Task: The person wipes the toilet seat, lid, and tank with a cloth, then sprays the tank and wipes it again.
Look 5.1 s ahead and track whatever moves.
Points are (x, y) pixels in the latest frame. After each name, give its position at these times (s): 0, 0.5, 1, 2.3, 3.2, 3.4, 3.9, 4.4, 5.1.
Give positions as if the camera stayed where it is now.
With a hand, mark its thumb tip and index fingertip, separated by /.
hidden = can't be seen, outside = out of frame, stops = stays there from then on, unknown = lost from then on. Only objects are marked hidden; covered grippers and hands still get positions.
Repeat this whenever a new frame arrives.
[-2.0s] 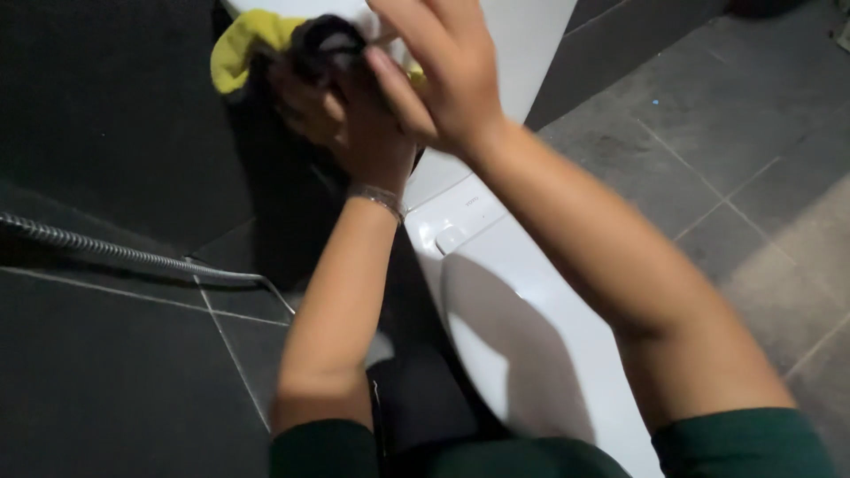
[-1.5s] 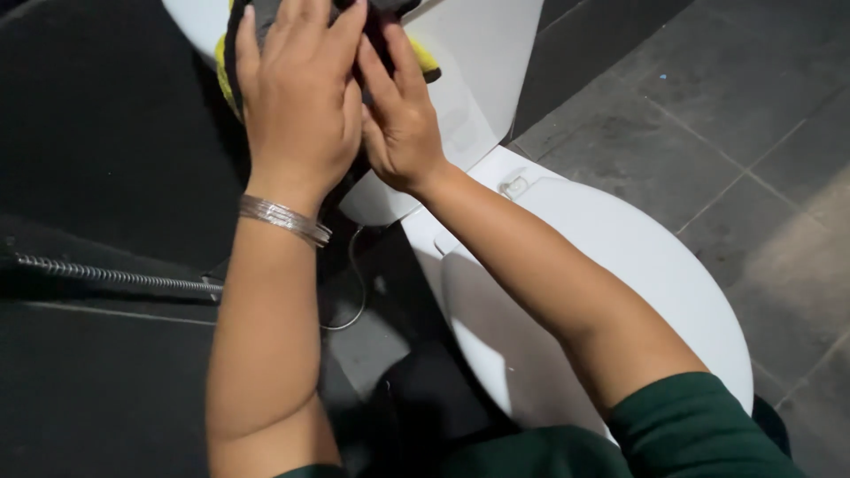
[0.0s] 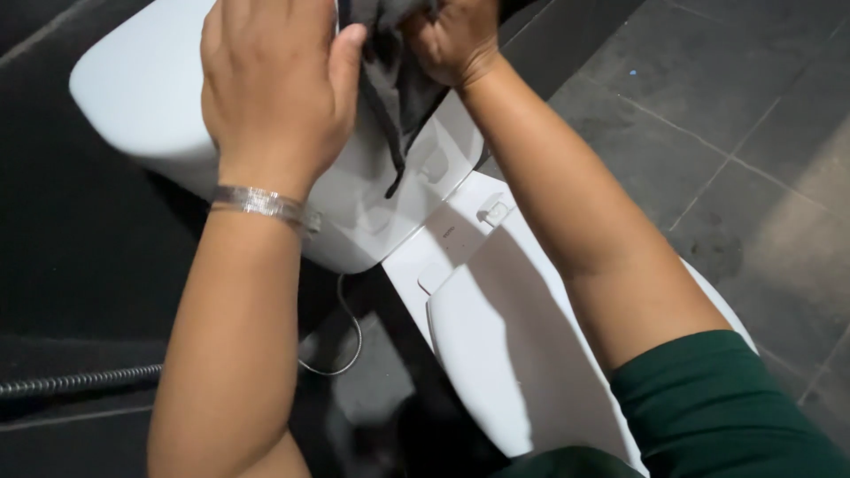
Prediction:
grey and yellow cloth: hidden hidden (504, 56) (363, 232) (435, 237) (436, 239) (435, 206) (342, 100) (364, 147)
left hand: (353, 39)/(325, 19) (325, 34)/(332, 30) (355, 29)/(355, 30) unknown

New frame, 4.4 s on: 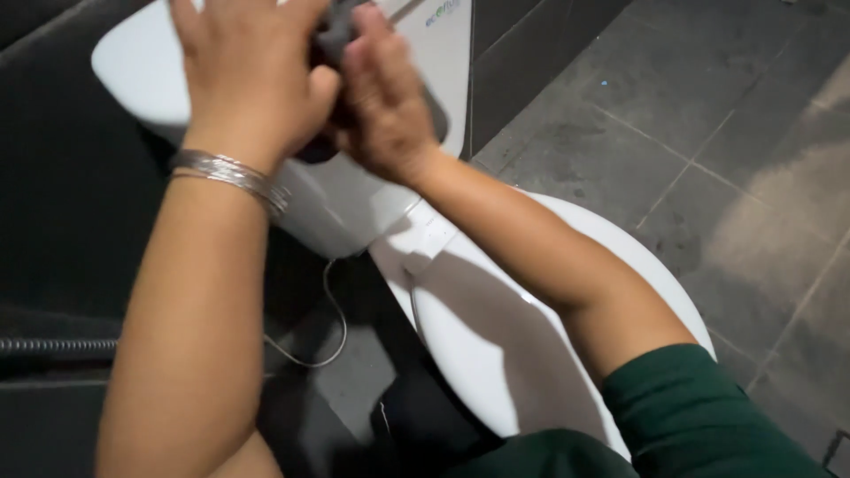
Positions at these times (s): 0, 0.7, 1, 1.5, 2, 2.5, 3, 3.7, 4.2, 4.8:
grey and yellow cloth: (340, 56) (358, 108) (364, 126) (427, 46) (475, 91) (416, 148) (359, 109) (424, 171) (383, 149) (391, 61)
left hand: (329, 71)/(335, 11) (307, 50)/(304, 1) (319, 50)/outside (317, 68)/(303, 17) (301, 69)/(287, 10) (312, 72)/(304, 28) (329, 79)/(332, 29) (333, 92)/(339, 44) (353, 95)/(344, 48) (352, 107)/(345, 57)

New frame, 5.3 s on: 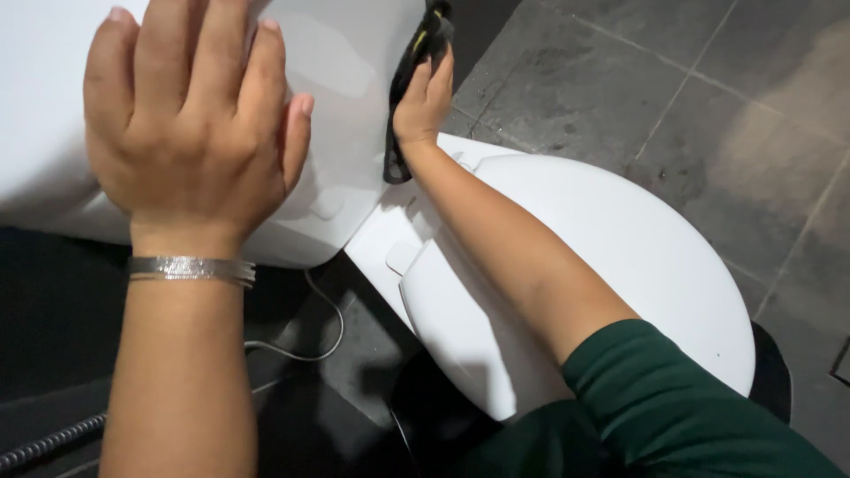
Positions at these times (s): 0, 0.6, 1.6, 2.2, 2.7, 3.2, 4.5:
grey and yellow cloth: (409, 86) (354, 194) (384, 159) (374, 155) (337, 168) (284, 79) (299, 192)
left hand: (266, 119)/(248, 62) (289, 115)/(277, 77) (316, 114)/(305, 68) (324, 175)/(330, 154) (363, 211)/(288, 175) (126, 163)/(25, 76) (253, 257)/(226, 225)
right hand: (424, 60)/(441, 35) (365, 181)/(384, 164) (394, 136)/(416, 128) (348, 225)/(326, 223) (370, 147)/(357, 120) (67, 81)/(114, 74) (296, 261)/(277, 259)

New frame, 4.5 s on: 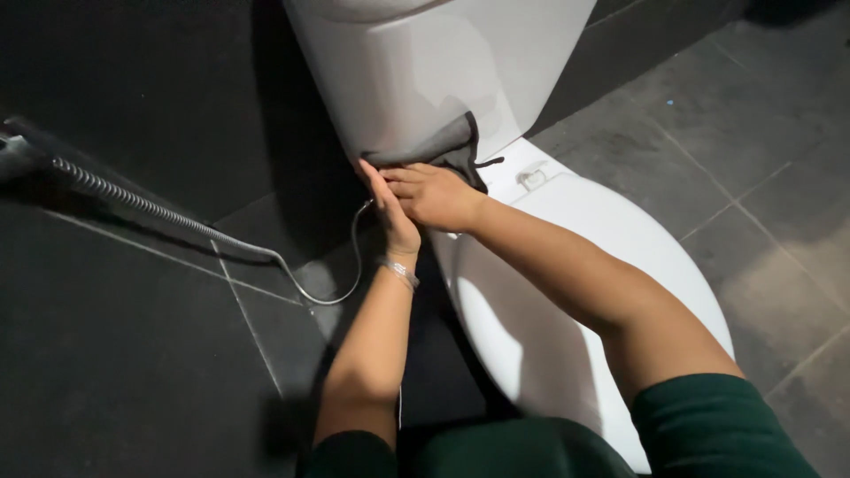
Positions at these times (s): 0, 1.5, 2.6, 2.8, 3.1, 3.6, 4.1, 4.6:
grey and yellow cloth: (436, 153) (413, 150) (549, 113) (518, 136) (484, 144) (558, 77) (549, 156) (464, 216)
left hand: (387, 190)/(359, 155) (386, 199)/(331, 148) (533, 186)/(517, 144) (502, 173)/(501, 125) (514, 132)/(519, 90) (539, 157)/(534, 89) (548, 156)/(538, 91) (530, 150)/(523, 90)
right hand: (405, 211)/(389, 202) (382, 195)/(357, 172) (542, 130)/(557, 93) (516, 146)/(544, 105) (413, 172)/(429, 119) (573, 61)/(613, 35) (552, 137)/(519, 147) (447, 199)/(425, 200)

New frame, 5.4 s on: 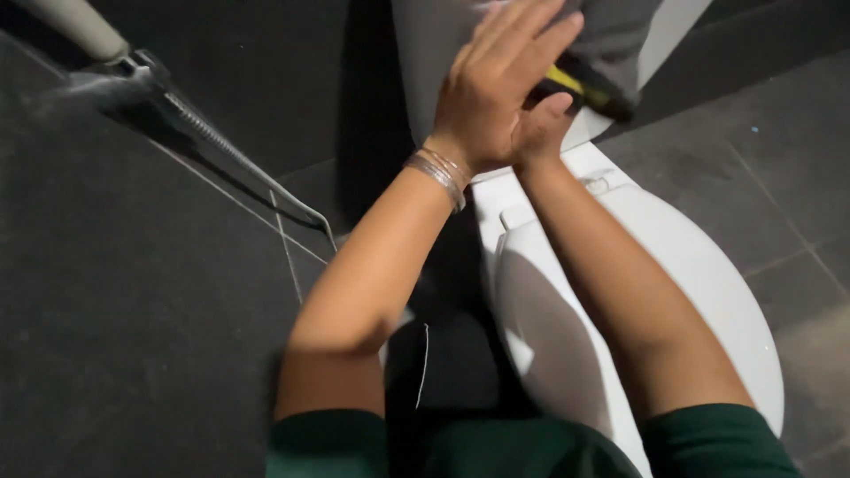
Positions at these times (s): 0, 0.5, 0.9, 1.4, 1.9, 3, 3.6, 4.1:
grey and yellow cloth: (598, 53) (540, 12) outside (455, 31) (508, 62) (623, 74) (684, 62) outside
left hand: (562, 100)/(568, 24) outside outside (351, 57)/(353, 0) (496, 76)/(455, 7) (616, 156)/(583, 76) outside outside
right hand: (516, 78)/(514, 50) outside outside/(512, 8) (382, 54)/(373, 24) (437, 77)/(445, 13) (565, 115)/(567, 79) (619, 103)/(624, 66) outside

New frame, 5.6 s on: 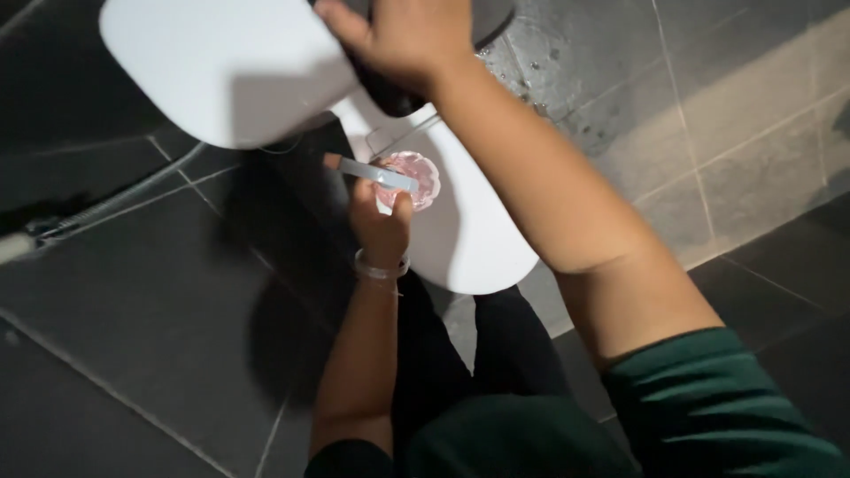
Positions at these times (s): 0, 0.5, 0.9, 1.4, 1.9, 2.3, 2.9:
pink spray bottle: (401, 181) (424, 182) (445, 182) (492, 115) stops
left hand: (402, 190)/(389, 166) (435, 190)/(429, 177) (452, 206)/(438, 183) (409, 30)/outside (404, 1)/outside outside (383, 9)/outside

